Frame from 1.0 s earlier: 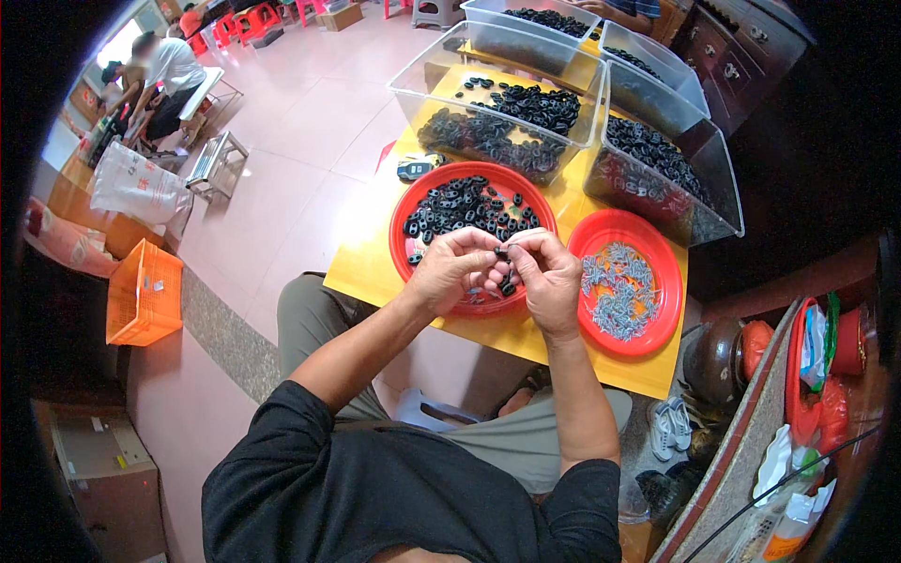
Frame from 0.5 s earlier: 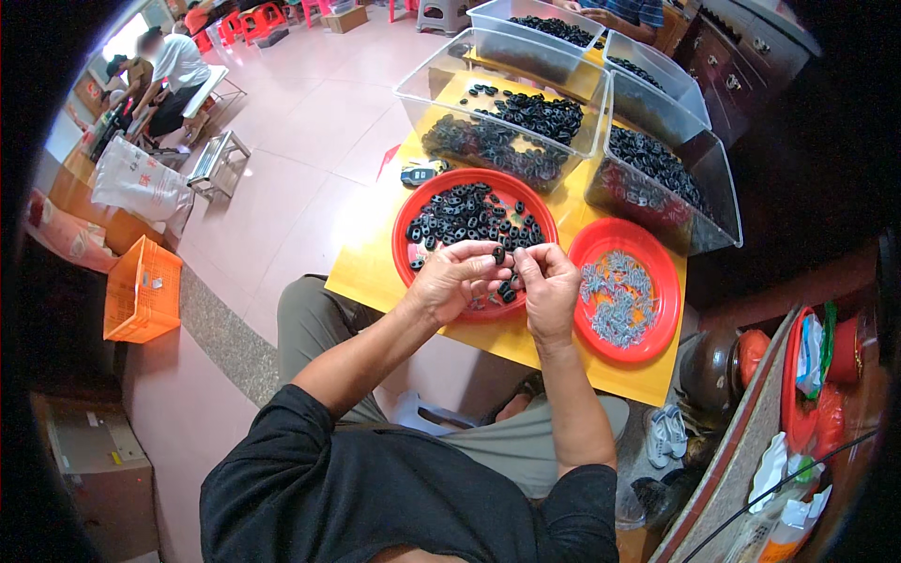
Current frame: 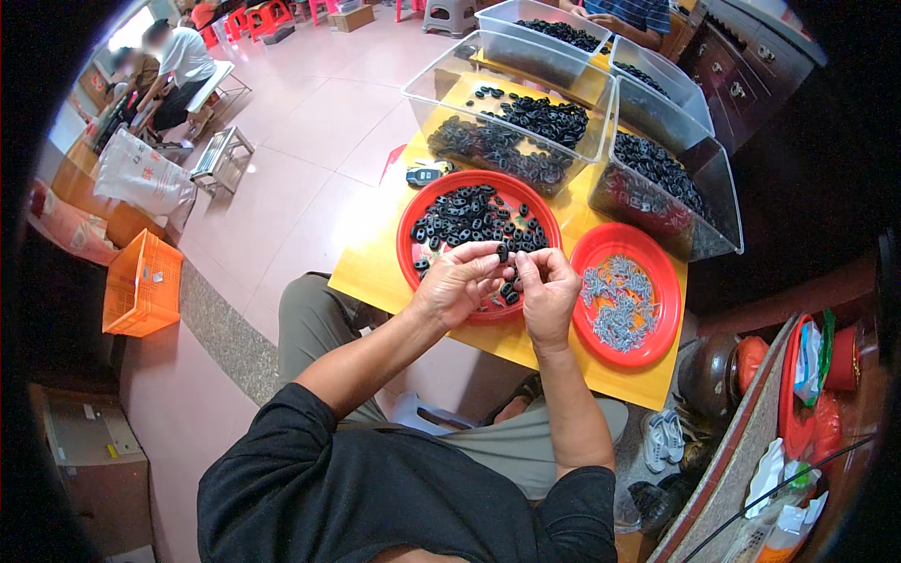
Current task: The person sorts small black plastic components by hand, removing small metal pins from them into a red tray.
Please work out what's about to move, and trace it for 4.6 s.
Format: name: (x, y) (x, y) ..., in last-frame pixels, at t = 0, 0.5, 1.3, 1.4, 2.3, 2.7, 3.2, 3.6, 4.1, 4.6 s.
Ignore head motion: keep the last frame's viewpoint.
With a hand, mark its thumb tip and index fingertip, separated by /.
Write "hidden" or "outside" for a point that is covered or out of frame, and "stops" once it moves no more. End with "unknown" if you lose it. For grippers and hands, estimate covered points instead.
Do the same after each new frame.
small black plastic component: (503, 253) (503, 254) (504, 260) (503, 260) (494, 267) (495, 271) (646, 216) hidden hidden hidden
left hand: (491, 257)/(499, 244) (493, 259)/(499, 246) (493, 262)/(499, 252) (492, 262)/(498, 252) (484, 266)/(481, 252) (487, 269)/(480, 258) (491, 274)/(485, 265) (480, 275)/(478, 264) (456, 263)/(457, 255) (452, 257)/(454, 255)
right hand: (521, 252)/(524, 264) (521, 252)/(523, 262) (511, 257)/(514, 269) (510, 257)/(513, 268) (494, 276)/(490, 257) (493, 275)/(491, 261) (647, 213)/(652, 196) (673, 187)/(676, 177) (496, 276)/(501, 274) (490, 266)/(495, 267)

